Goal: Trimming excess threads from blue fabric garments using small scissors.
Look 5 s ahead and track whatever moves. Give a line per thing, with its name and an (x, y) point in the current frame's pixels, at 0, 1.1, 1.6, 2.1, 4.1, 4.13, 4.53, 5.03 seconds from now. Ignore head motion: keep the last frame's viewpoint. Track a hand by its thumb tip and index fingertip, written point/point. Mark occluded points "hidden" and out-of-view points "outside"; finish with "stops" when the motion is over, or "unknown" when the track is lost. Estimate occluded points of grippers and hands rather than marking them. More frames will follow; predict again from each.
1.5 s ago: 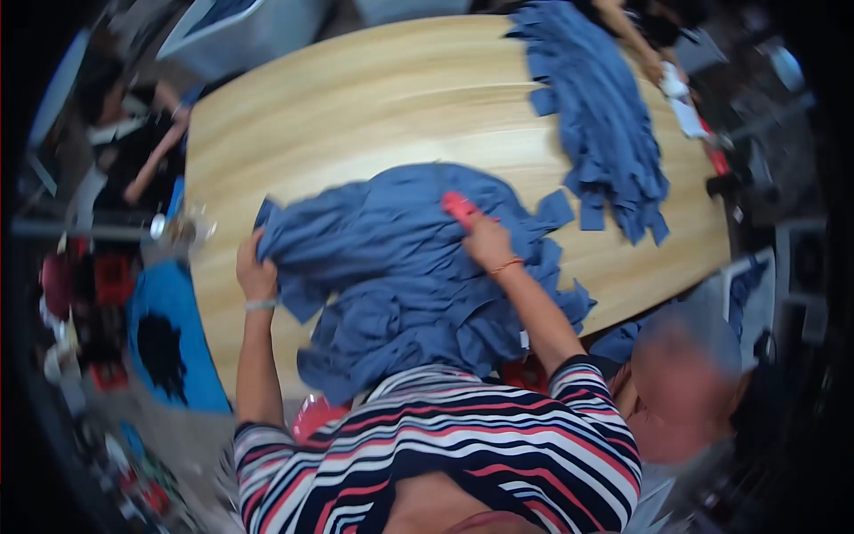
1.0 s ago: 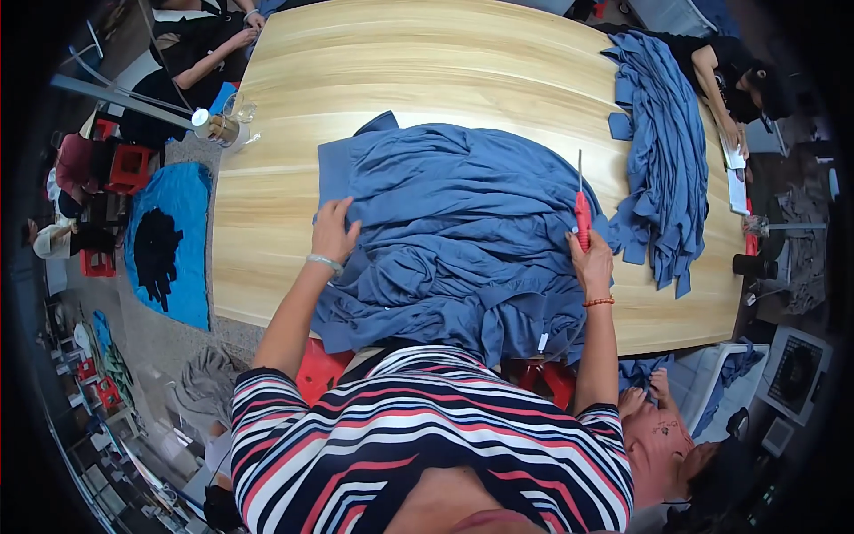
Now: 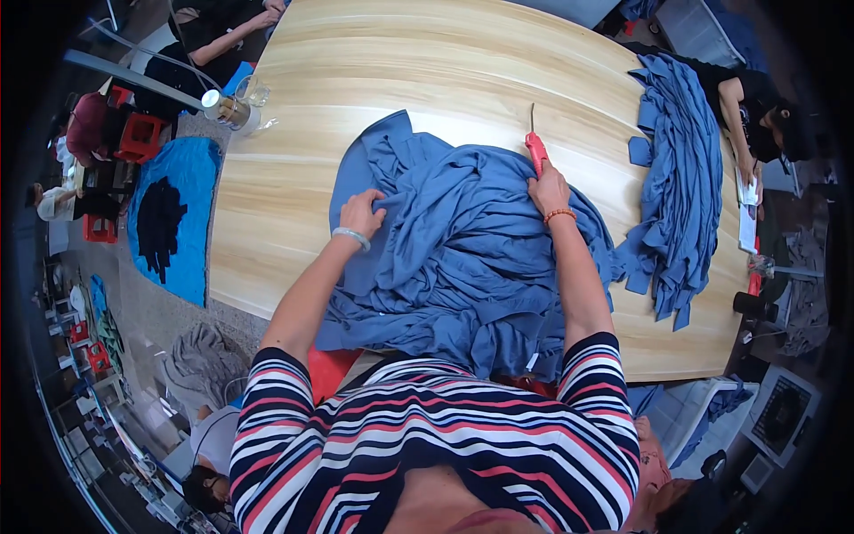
red-handled thread trimmer: (536, 151) (575, 251) (539, 191) (573, 242) (472, 326) (471, 327) (460, 346) (468, 322)
blue long-sleeved shirt: (460, 194) (406, 166) stops
blue long-sleeved shirt: (447, 260) (466, 252) (476, 253) (469, 253) (490, 258) stops
left hand: (381, 208)/(377, 190) (370, 240)/(361, 215) (417, 328)/(417, 323) (392, 238)/(384, 229) (405, 246)/(415, 245) (404, 247)/(413, 244) (409, 279)/(409, 267) (405, 221)/(401, 235)
right hand: (532, 178)/(544, 168) (560, 271)/(571, 276) (547, 219)/(550, 218) (553, 261)/(563, 270) (488, 348)/(491, 332) (484, 349)/(488, 333) (473, 368)/(479, 353) (488, 342)/(485, 323)

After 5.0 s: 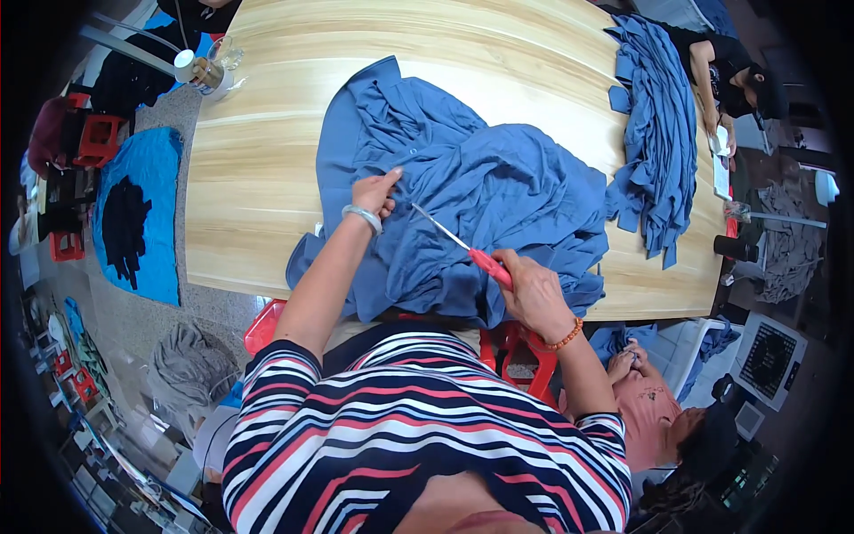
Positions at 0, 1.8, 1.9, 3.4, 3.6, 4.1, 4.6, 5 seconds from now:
red-handled thread trimmer: (483, 260) (666, 147) (667, 149) (568, 201) (563, 202) (548, 187) (504, 134) (601, 175)
blue long-sleeved shirt: (394, 113) (394, 113) (394, 113) (394, 113) (394, 113) (409, 86) (449, 136) (480, 150)
blue long-sleeved shirt: (480, 207) (485, 199) (494, 198) hidden outside outside stops
right hand: (506, 279)/(501, 260) (650, 179)/(664, 167) (650, 176)/(664, 163) (568, 217)/(572, 205) (559, 213)/(563, 202) (547, 201)/(550, 188) (503, 151)/(507, 141) (593, 188)/(603, 174)

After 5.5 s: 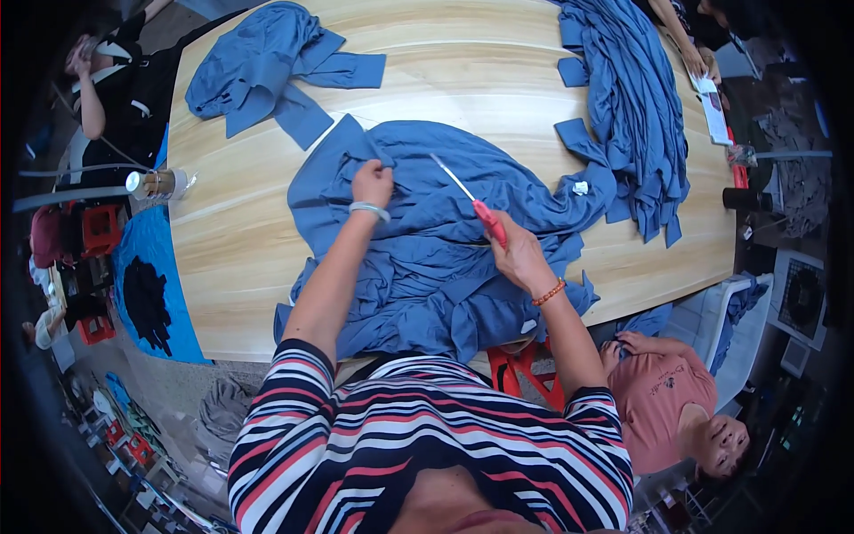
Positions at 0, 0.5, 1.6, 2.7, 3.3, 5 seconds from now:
red-handled thread trimmer: (486, 218) (452, 223) (429, 252) (425, 251) (425, 256) (403, 280)
blue long-sleeved shirt: (434, 187) (439, 183) (467, 196) (461, 186) (456, 187) (448, 182)
left hand: (396, 166)/(383, 166) (376, 171)/(374, 175) (388, 195)/(385, 192) (386, 200)/(385, 190) (383, 198)/(381, 184) (362, 192)/(367, 188)
right hand: (492, 234)/(490, 212) (465, 242)/(470, 232) (440, 275)/(445, 263) (430, 270)/(434, 253) (432, 273)/(434, 257) (423, 301)/(423, 294)

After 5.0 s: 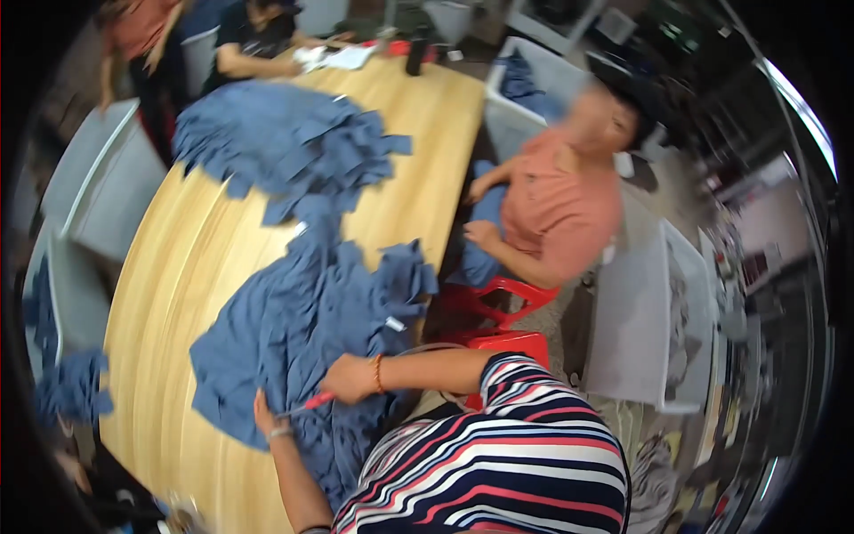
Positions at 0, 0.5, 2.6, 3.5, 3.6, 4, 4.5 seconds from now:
red-handled thread trimmer: (316, 400) (398, 240) (341, 403) (332, 351) (362, 265) (328, 343) (352, 394)
right hand: (340, 394)/(338, 391) (408, 254)/(408, 242) (367, 400)/(359, 393) (350, 356)/(339, 348) (366, 271)/(361, 261) (355, 348)/(343, 338) (376, 392)/(366, 385)

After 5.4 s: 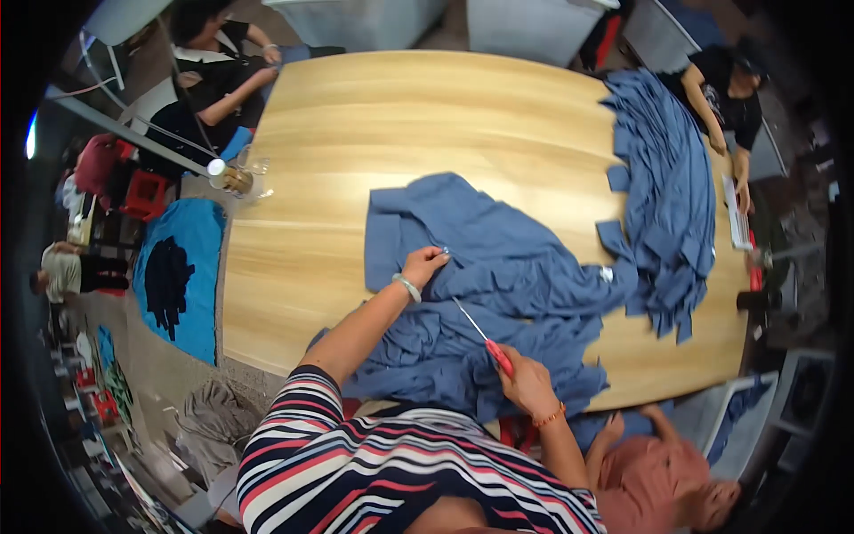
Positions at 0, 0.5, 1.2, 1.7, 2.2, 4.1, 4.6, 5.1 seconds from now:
red-handled thread trimmer: (496, 354) (541, 314) (518, 352) (537, 324) (542, 310) (467, 364) (479, 365) (471, 363)
blue long-sleeved shirt: (487, 254) (451, 183) (415, 139) stops
crumpled blue shirts: (447, 358) (447, 358) (447, 358) (447, 358) (464, 342) stops
left hand: (448, 255)/(447, 253) (320, 93)/(321, 96) (387, 255)/(391, 224) (419, 254)/(433, 234) (381, 335)/(408, 297) (379, 318)/(403, 279) (376, 317)/(401, 279) (368, 315)/(391, 278)
right hand: (500, 366)/(501, 348) (543, 326)/(545, 307) (518, 366)/(528, 342) (538, 344)/(542, 329) (543, 335)/(553, 315) (470, 386)/(477, 373) (481, 388)/(490, 371) (471, 386)/(481, 367)

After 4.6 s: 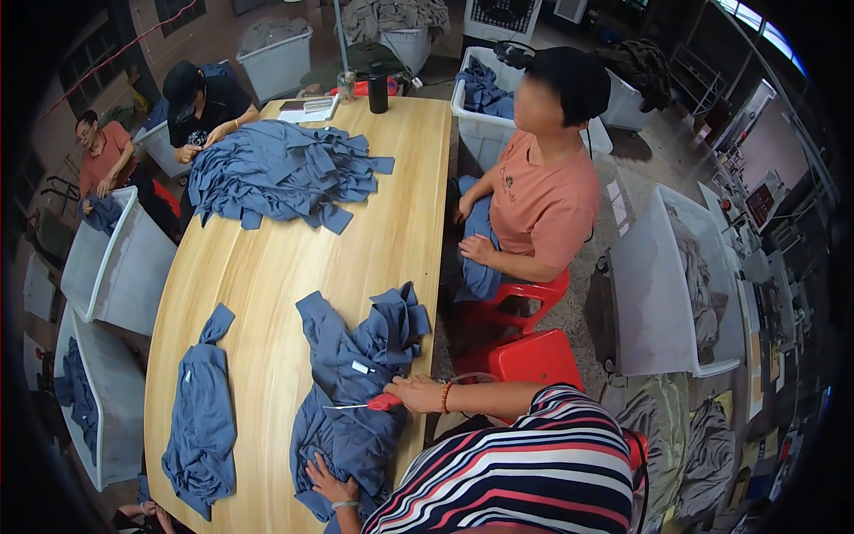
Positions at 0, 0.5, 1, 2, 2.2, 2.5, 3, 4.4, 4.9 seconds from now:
red-handled thread trimmer: (382, 402) (381, 408) (371, 399) (383, 399) (386, 388) (384, 380) (370, 337) (266, 344) (402, 413)
left hand: (352, 479)/(315, 455) (352, 485)/(314, 463) (346, 482)/(311, 458) (349, 482)/(313, 457) (350, 480)/(316, 456) (356, 480)/(318, 459) (371, 492)/(335, 479) (365, 489)/(323, 475) (369, 487)/(327, 473)
right hand: (405, 400)/(390, 391) (406, 407)/(386, 398) (396, 393)/(372, 375) (408, 398)/(385, 376) (409, 387)/(387, 363) (403, 380)/(381, 356) (386, 345)/(375, 325) (295, 346)/(282, 329) (418, 410)/(412, 408)

